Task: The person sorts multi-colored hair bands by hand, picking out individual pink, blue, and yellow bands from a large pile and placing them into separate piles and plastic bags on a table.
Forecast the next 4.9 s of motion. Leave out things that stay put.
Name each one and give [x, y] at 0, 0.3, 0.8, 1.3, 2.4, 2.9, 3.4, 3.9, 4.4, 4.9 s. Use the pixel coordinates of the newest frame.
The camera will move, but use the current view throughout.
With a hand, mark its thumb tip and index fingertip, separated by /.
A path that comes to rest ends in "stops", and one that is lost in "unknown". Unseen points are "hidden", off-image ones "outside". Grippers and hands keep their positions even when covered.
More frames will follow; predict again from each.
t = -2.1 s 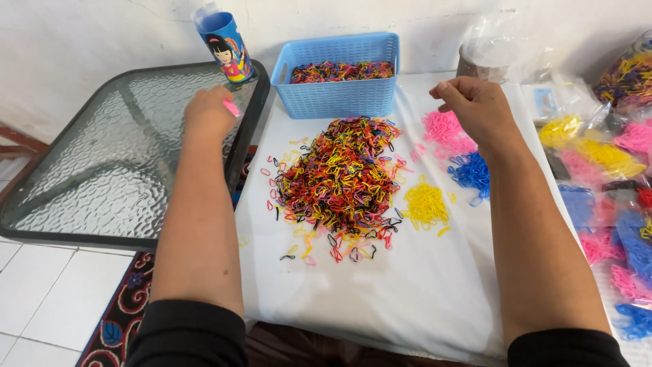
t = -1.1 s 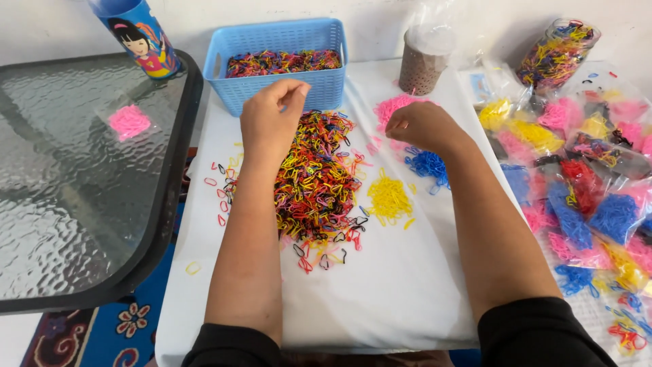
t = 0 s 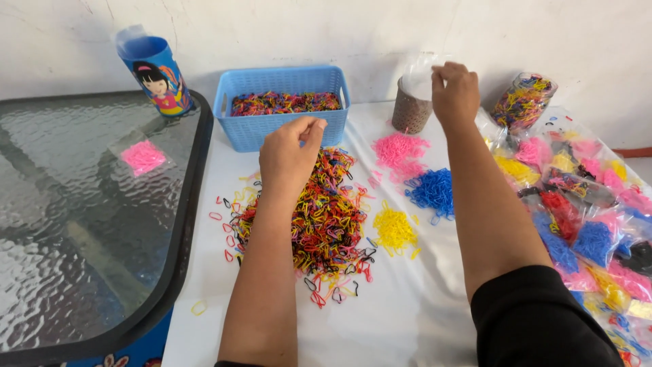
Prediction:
small clear plastic bag: [428, 73] [432, 74] [392, 119] [355, 126] [346, 131] [344, 142] [354, 147] [352, 140] [354, 155] [363, 150]
bunch of pink hair bands: hidden hidden hidden hidden hidden hidden hidden hidden [381, 146] [382, 121]
left hand: [321, 123]/[324, 133] [320, 124]/[324, 134] [378, 139]/[348, 106] [329, 129]/[327, 128] [347, 136]/[347, 128] [343, 148]/[341, 132] [357, 159]/[352, 120] [356, 148]/[342, 131] [361, 161]/[355, 143] [365, 158]/[360, 143]
right hand: [438, 74]/[432, 69] [456, 60]/[452, 48] [409, 111]/[402, 100] [389, 116]/[384, 118] [365, 142]/[363, 131] [345, 169]/[344, 151] [361, 143]/[352, 146] [390, 147]/[397, 130] [383, 150]/[379, 146] [386, 122]/[384, 117]

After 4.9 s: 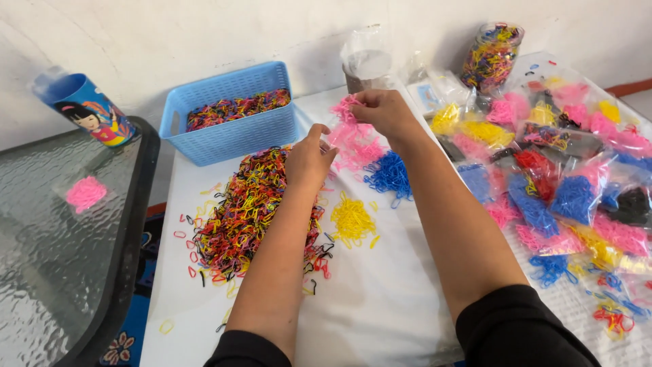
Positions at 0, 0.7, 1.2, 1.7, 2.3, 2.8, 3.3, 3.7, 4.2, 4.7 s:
bunch of pink hair bands: [346, 109] [339, 126] [334, 130] [332, 131] hidden hidden hidden hidden hidden hidden
right hand: [349, 109]/[348, 105] [345, 127]/[339, 119] [338, 122]/[335, 118] [340, 119]/[331, 115] [362, 121]/[352, 120] [363, 140]/[360, 137] [331, 116]/[331, 108] [342, 123]/[331, 120] [327, 119]/[325, 106] [339, 112]/[336, 111]

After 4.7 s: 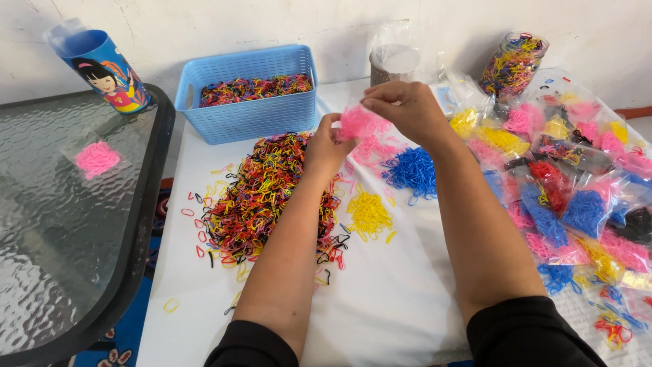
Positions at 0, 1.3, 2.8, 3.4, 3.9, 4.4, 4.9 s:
small clear plastic bag: [360, 122] [323, 96] hidden [140, 127] stops
small clear plastic bag: hidden hidden hidden hidden [423, 60] [391, 71] [376, 85]
left hand: [361, 139]/[344, 118] [330, 92]/[326, 84] [106, 101]/outside [289, 69]/[302, 64] [308, 82]/[317, 84] [349, 97]/[336, 71] [341, 106]/[341, 101]
right hand: [367, 103]/[363, 102] [342, 89]/[344, 57] [287, 197]/[278, 195] [428, 81]/[429, 75] [436, 80]/[431, 70] [419, 53]/[420, 22] [398, 61]/[399, 36]

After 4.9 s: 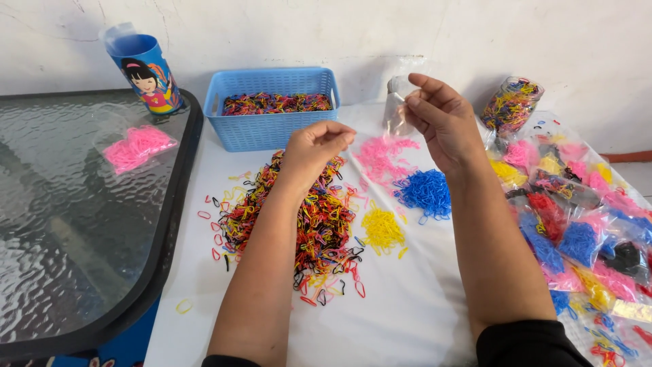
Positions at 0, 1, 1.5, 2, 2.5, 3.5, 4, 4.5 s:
small clear plastic bag: [387, 120] [367, 138] [353, 134] [349, 129] [349, 135] [345, 134] [348, 131] [363, 140]
left hand: [354, 137]/[353, 132] [376, 149]/[370, 113] [346, 134]/[349, 129] [346, 134]/[347, 127] [346, 138]/[348, 133] [343, 139]/[345, 132] [345, 137]/[345, 131] [363, 143]/[363, 143]
right hand: [409, 101]/[412, 79] [374, 121]/[384, 138] [389, 139]/[395, 137] [388, 144]/[397, 143] [392, 147]/[387, 144] [362, 159]/[359, 154] [392, 164]/[391, 148] [378, 166]/[374, 155]

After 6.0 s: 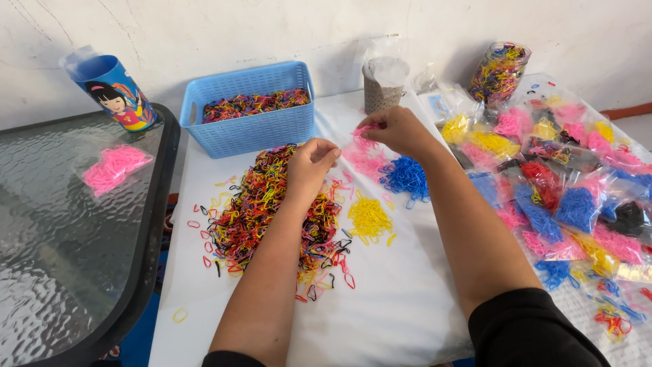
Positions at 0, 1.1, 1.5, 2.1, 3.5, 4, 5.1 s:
bunch of pink hair bands: hidden hidden hidden hidden hidden [358, 153] [351, 135]
left hand: [341, 152]/[338, 150] [334, 144]/[331, 149] [344, 144]/[338, 152] [348, 160]/[322, 119] [341, 157]/[328, 137] [342, 160]/[326, 137] [344, 164]/[329, 144]
right hand: [363, 137]/[361, 129] [343, 142]/[341, 132] [336, 146]/[333, 142] [336, 138]/[333, 145] [338, 120]/[333, 130] [352, 162]/[359, 146] [350, 140]/[345, 128]

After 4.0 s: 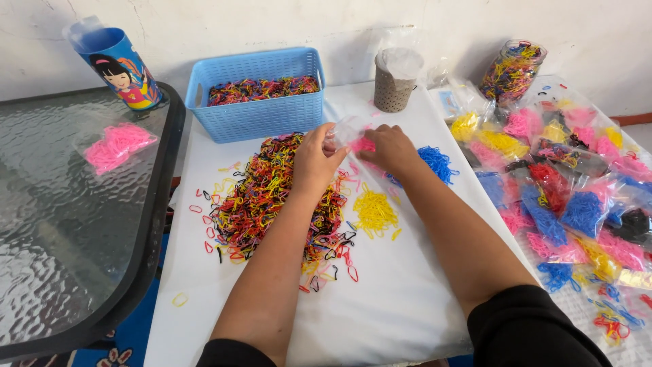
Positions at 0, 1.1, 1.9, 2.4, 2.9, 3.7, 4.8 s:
bunch of pink hair bands: [364, 145] [358, 125] [347, 135] hidden hidden hidden hidden
right hand: [356, 153]/[365, 137] [358, 130]/[353, 117] [360, 110]/[349, 103] [374, 146]/[374, 134] [366, 133]/[377, 116] [364, 153]/[361, 149] [351, 125]/[348, 114]

